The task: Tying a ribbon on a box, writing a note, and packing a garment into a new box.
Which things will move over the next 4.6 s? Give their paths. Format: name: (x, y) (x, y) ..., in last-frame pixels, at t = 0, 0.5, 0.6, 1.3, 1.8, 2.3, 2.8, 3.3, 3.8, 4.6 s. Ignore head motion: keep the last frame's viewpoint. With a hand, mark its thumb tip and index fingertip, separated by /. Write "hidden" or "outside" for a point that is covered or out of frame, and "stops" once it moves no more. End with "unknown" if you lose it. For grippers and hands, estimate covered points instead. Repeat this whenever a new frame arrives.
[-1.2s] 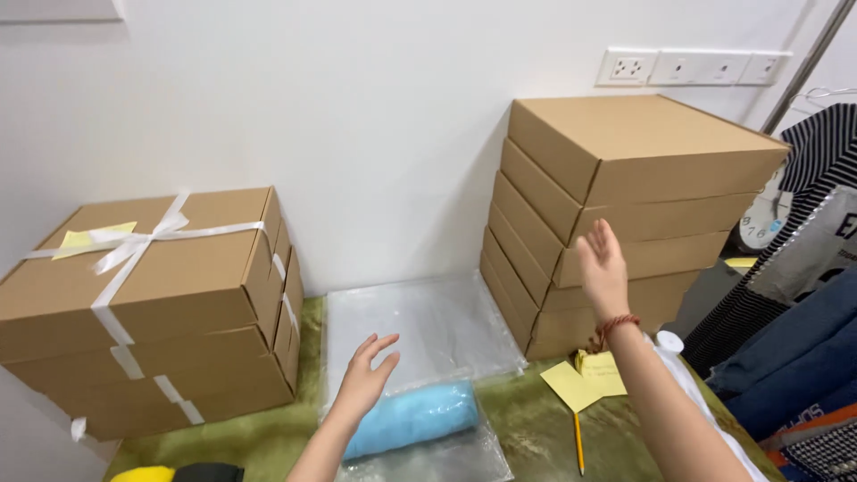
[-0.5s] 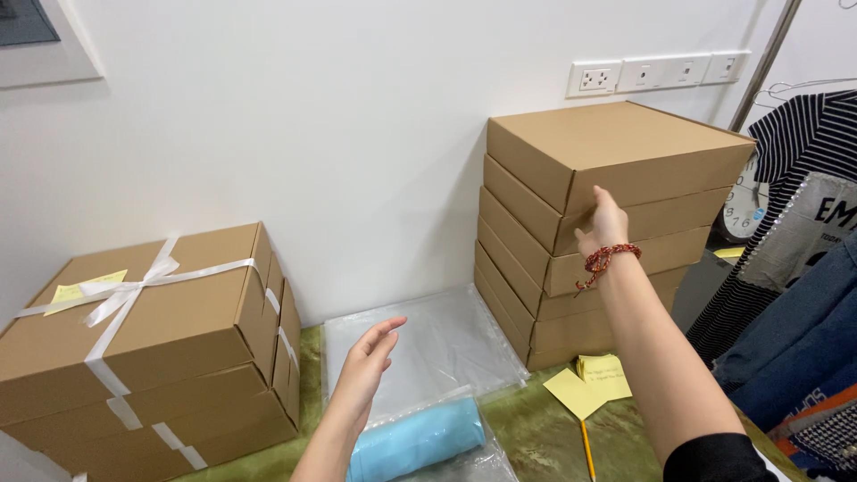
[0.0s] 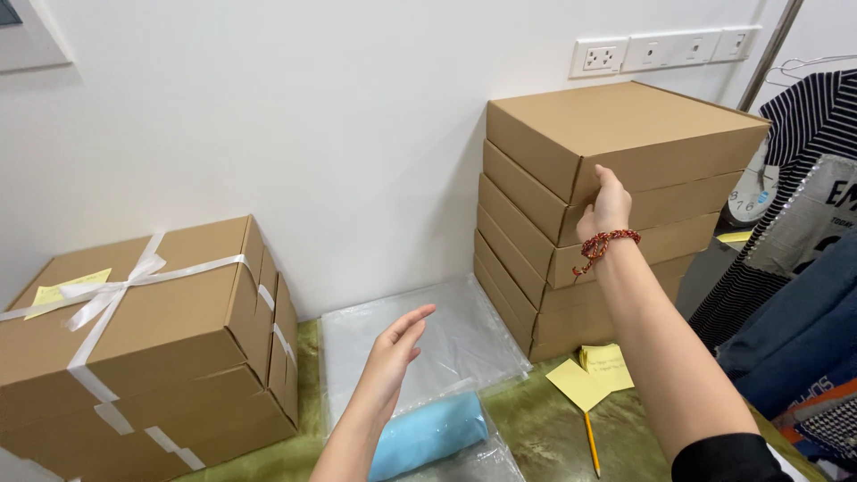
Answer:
brown cardboard mailer box: (616, 137) (619, 128) (620, 128) (508, 139) (408, 252) (440, 354) (447, 372) (443, 373) (446, 371) (419, 329)
left hand: (420, 324)/(436, 308) (398, 295)/(411, 283) (402, 294)/(414, 284) (433, 295)/(419, 272) (337, 378)/(338, 369) (343, 422)/(354, 430) (349, 426)/(360, 432) (338, 414)/(359, 428) (339, 414)/(343, 431) (338, 431)/(340, 427)
right hand: (596, 168)/(602, 173) (624, 109)/(666, 166) (605, 127)/(664, 164) (498, 250)/(558, 226) (488, 317)/(495, 305) (497, 390)/(504, 400) (495, 418)/(492, 428) (492, 407)/(488, 416) (478, 320)/(483, 336) (413, 199)/(407, 208)

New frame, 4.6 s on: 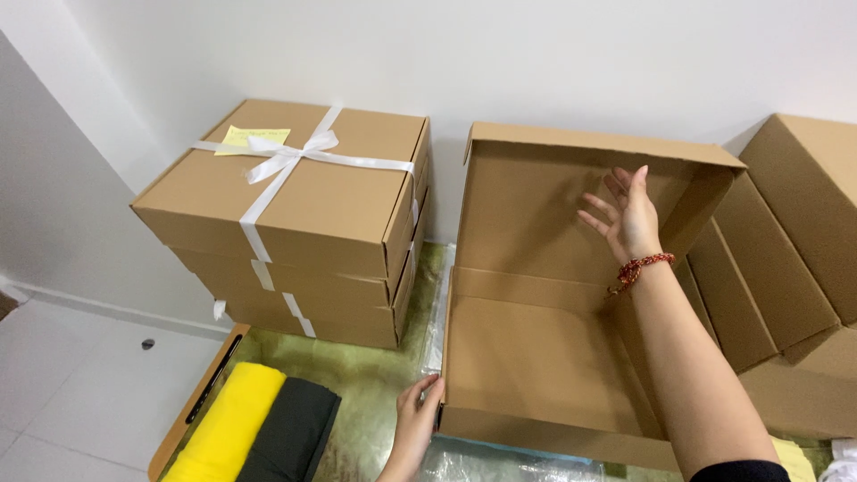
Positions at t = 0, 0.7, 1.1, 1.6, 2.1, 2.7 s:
brown cardboard mailer box: (562, 319) (557, 353) stops
rolled light blue garment in clear plastic bag: (502, 462) (502, 462) (502, 455) outside outside outside
left hand: (439, 382)/(439, 374) (414, 441)/(390, 426) (408, 472)/(400, 444) outside/(405, 471) outside outside
right hand: (646, 168)/(619, 172) outside outside outside outside outside

